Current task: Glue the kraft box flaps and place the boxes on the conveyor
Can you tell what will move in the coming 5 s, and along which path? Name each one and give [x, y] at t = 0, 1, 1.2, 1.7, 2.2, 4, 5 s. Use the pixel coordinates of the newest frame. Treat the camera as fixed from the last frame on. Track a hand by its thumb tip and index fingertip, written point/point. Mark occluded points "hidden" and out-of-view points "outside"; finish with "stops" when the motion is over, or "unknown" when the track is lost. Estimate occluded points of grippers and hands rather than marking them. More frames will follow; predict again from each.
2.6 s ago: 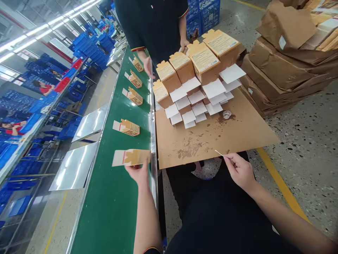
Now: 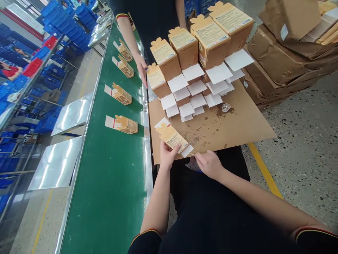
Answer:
thin glue swab: [193, 155] [211, 153] [209, 150] [227, 144] [238, 145] [225, 141] [252, 138]
kraft box with white flaps: [172, 138] [122, 157] [119, 164] [118, 104] stops
kraft box with white flaps: [157, 79] [157, 79] [157, 79] [157, 79] hidden [138, 149] [115, 149]
kraft box with white flaps: hidden hidden hidden hidden hidden [154, 79] [148, 103]
left hand: [180, 144]/[171, 138] [141, 153]/[120, 160] [134, 157]/[114, 165] [105, 124]/[90, 118] unknown
right hand: [197, 155]/[198, 162] [216, 157]/[213, 159] [213, 155]/[211, 156] [232, 150]/[228, 151] [243, 152]/[239, 151] [230, 146]/[227, 148] [253, 143]/[252, 144]

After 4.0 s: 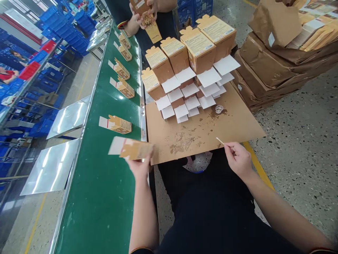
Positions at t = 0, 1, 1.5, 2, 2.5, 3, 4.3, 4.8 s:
thin glue swab: [220, 141] [245, 138] [243, 125] [223, 107] [184, 151] [196, 143] [229, 140] [235, 139]
kraft box with white flaps: [135, 150] [109, 102] stops
kraft box with white flaps: [152, 83] [145, 105] [141, 120] [160, 141] [163, 136] [169, 141] [104, 151] [104, 151]
right hand: [225, 146]/[222, 148] [246, 143]/[245, 144] [246, 128]/[244, 133] [226, 109]/[226, 111] [187, 153]/[188, 158] [201, 146]/[199, 151] [235, 146]/[232, 147] [241, 146]/[237, 146]

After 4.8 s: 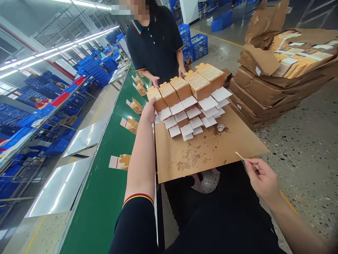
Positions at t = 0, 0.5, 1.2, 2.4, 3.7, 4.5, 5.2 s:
thin glue swab: [240, 156] [224, 127] [195, 168] [215, 164] [234, 154] [222, 128] [198, 163]
kraft box with white flaps: [156, 97] [165, 145] [174, 152] [149, 163] [133, 132] stops
kraft box with white flaps: hidden hidden hidden [157, 97] hidden [170, 154] [174, 158]
left hand: [153, 97]/[152, 97] [168, 152]/[164, 142] [181, 159]/[171, 153] [162, 165]/[147, 162] unknown
right hand: [247, 162]/[243, 163] [226, 127]/[226, 130] [200, 168]/[200, 175] [220, 169]/[218, 172] [239, 158]/[236, 160] [221, 132]/[223, 136] [202, 166]/[201, 170]

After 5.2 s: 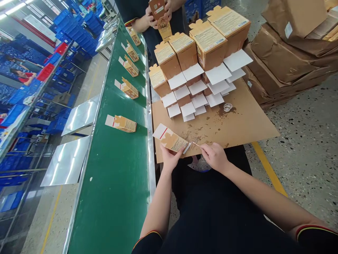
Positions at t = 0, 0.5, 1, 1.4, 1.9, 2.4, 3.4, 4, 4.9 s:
thin glue swab: [197, 145] [209, 150] [214, 146] [222, 141] [237, 134] [244, 118] [194, 150] [207, 144] [227, 138]
kraft box with white flaps: [172, 140] [176, 143] [130, 151] [121, 155] [119, 94] stops
kraft box with white flaps: hidden hidden [150, 65] [150, 65] [150, 65] [123, 85] [169, 137] [177, 142] [121, 158]
left hand: [183, 148]/[168, 139] [186, 149]/[174, 143] [146, 149]/[130, 150] [131, 158]/[116, 162] unknown
right hand: [202, 147]/[200, 152] [215, 154]/[212, 159] [220, 152]/[217, 154] [227, 147]/[225, 149] [242, 139]/[240, 140] [248, 123]/[245, 127] [197, 151]/[198, 156] [212, 148]/[210, 152] [232, 142]/[230, 144]

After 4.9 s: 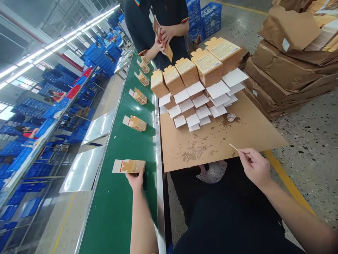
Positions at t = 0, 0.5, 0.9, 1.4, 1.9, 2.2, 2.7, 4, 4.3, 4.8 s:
thin glue swab: [234, 147] [248, 146] [256, 143] [233, 117] [200, 159] [201, 156] [217, 155] [250, 146] [268, 147] [235, 116]
kraft box with white flaps: [132, 167] [133, 96] stops
kraft box with white flaps: [159, 83] [159, 83] [154, 86] [170, 148] [177, 146] [178, 147] [185, 153] [134, 123] stops
kraft box with white flaps: hidden hidden hidden hidden [161, 86] [161, 86] [161, 86] [161, 86] [158, 86] [166, 145]
left hand: [144, 166]/[129, 169] [130, 100]/[133, 103] [149, 90]/[150, 93] [178, 154]/[172, 144] [187, 154]/[176, 147] [189, 155]/[177, 147] [194, 159]/[185, 151] [163, 95]/[149, 81] [164, 100]/[157, 85] [165, 154]/[163, 143]
right hand: [239, 152]/[238, 154] [254, 151]/[251, 153] [262, 148]/[257, 150] [231, 112]/[238, 120] [206, 160]/[205, 165] [207, 159]/[208, 165] [222, 159]/[220, 164] [254, 151]/[253, 152] [271, 154]/[269, 153] [238, 118]/[238, 121]

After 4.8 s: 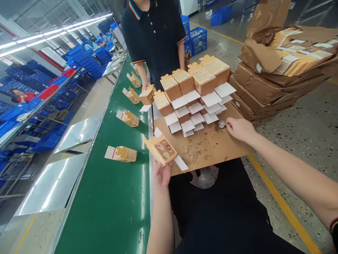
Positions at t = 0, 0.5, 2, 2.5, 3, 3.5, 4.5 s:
thin glue swab: [224, 123] [207, 147] [221, 155] [224, 149] [256, 146] [244, 137] [198, 159]
kraft box with white flaps: [162, 150] [170, 151] [121, 172] [122, 166] [122, 154] stops
kraft box with white flaps: hidden [159, 92] [159, 92] [159, 92] [159, 92] [153, 92] [170, 151]
left hand: [160, 160]/[157, 148] [177, 157]/[167, 150] [136, 171]/[121, 174] [135, 167]/[117, 170] [130, 120]/[118, 112] [157, 106]/[149, 94] [180, 156]/[169, 151]
right hand: [227, 125]/[227, 128] [211, 148]/[211, 153] [225, 159]/[223, 161] [229, 153]/[229, 154] [259, 152]/[259, 153] [247, 141]/[245, 144] [203, 160]/[203, 165]

